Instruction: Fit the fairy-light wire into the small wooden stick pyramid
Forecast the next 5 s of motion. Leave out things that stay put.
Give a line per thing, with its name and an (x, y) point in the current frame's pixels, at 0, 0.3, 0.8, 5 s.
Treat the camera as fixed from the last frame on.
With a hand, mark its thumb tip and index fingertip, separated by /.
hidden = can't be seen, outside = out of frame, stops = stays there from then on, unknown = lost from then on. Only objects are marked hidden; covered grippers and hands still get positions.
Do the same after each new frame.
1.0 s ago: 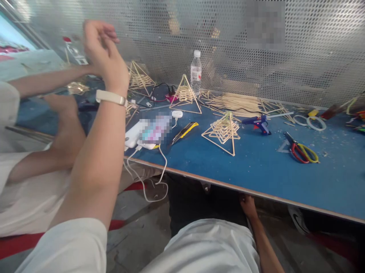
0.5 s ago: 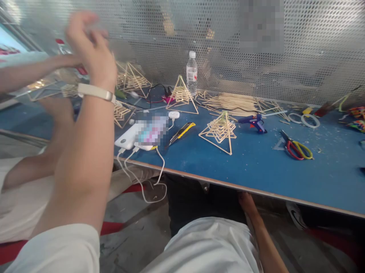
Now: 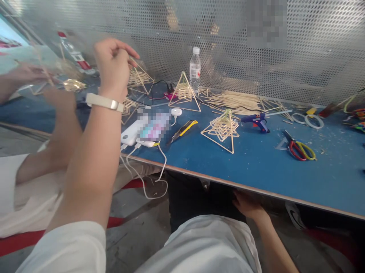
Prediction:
left hand: (128, 58)/(136, 54) (136, 69)/(141, 66) (150, 75)/(151, 68) (216, 131)/(217, 130)
right hand: (231, 205)/(229, 194) (212, 216)/(204, 207) (149, 87)/(151, 84) outside

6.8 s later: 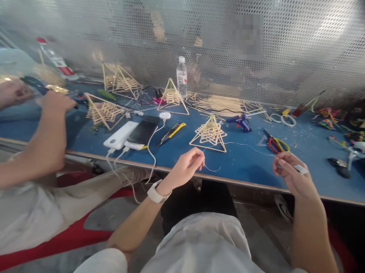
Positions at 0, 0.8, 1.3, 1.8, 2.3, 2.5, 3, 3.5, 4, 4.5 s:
small wooden stick pyramid: (210, 133) (210, 133) (210, 133) (210, 133) (209, 133) (210, 133) (211, 138) (209, 141) stops
fairy-light wire with small battery box: (245, 146) (231, 152) (243, 138) (257, 149) (256, 150) (258, 149) (256, 151) (253, 154) (253, 153) (250, 152)
left hand: (204, 158)/(203, 161) (222, 152)/(226, 151) (224, 148)/(226, 149) (218, 157)/(219, 156) (203, 142)/(201, 128) (204, 140)/(200, 127) (203, 142)/(203, 140) (197, 139)/(199, 138) stops
right hand: (276, 162)/(277, 158) (232, 167)/(232, 161) (264, 128)/(265, 132) (226, 157)/(219, 146) (223, 151)/(222, 151) (224, 147)/(224, 146) (223, 151)/(222, 149) (221, 150)/(221, 149) (221, 151)/(220, 151) (217, 154)/(215, 151)

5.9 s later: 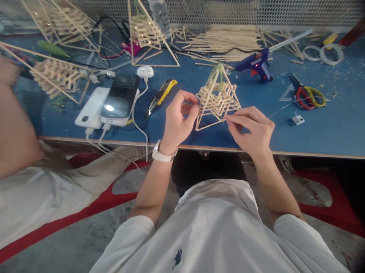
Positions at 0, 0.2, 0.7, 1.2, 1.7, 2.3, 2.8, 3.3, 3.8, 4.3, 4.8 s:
fairy-light wire with small battery box: (278, 111) (279, 115) (281, 115) (283, 114) (284, 118) (282, 119) (276, 121) (270, 121) stops
left hand: (200, 105)/(197, 104) (202, 107)/(197, 104) (205, 109)/(197, 106) (210, 118)/(209, 119) (196, 101)/(192, 94) (204, 99)/(201, 95) (206, 99)/(201, 102) (200, 101)/(198, 102) (201, 102)/(202, 101) (198, 105)/(198, 101) (200, 95)/(199, 98)

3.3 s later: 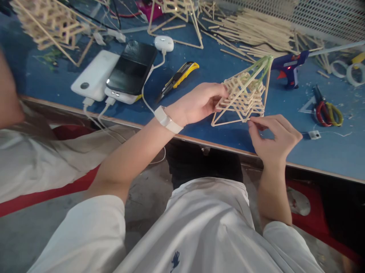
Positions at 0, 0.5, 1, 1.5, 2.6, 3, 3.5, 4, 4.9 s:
fairy-light wire with small battery box: (304, 134) (304, 135) (304, 134) (305, 135) (271, 115) (273, 109) (274, 108) (281, 99) (271, 158)
left hand: (227, 96)/(226, 96) (226, 97)/(229, 96) (223, 100)/(226, 95) (229, 88)/(228, 92) (230, 95)/(231, 92) (230, 94)/(232, 91) stops
right hand: (253, 122)/(249, 120) (254, 121)/(249, 120) (253, 123)/(249, 120) (253, 121)/(250, 119) (273, 115)/(269, 116) (273, 107)/(272, 109) (279, 106)/(275, 98) (309, 135)/(313, 124) (270, 109)/(259, 108)

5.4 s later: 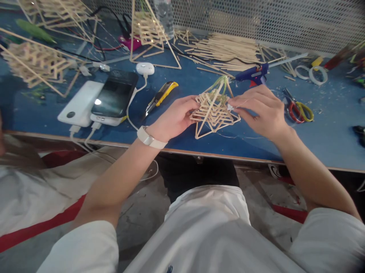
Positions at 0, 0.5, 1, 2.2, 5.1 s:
fairy-light wire with small battery box: (245, 138) (242, 135) (240, 136) (248, 135) (256, 104)

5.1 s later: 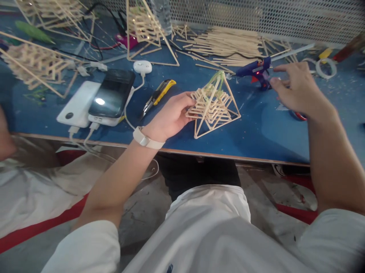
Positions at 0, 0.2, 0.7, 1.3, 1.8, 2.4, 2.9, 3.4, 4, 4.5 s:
fairy-light wire with small battery box: (257, 101) (252, 107) (271, 102) (275, 99) (275, 96) (243, 113) (236, 99) (237, 109) (236, 119) (237, 118)
left hand: (198, 101)/(200, 100) (198, 101)/(199, 101) (197, 101)/(200, 100) (198, 103)/(199, 100) (197, 103)/(199, 100) (197, 101)/(201, 98) (189, 110)/(189, 103) (192, 127)/(193, 129) (184, 107)/(184, 105) (203, 126)/(199, 119)

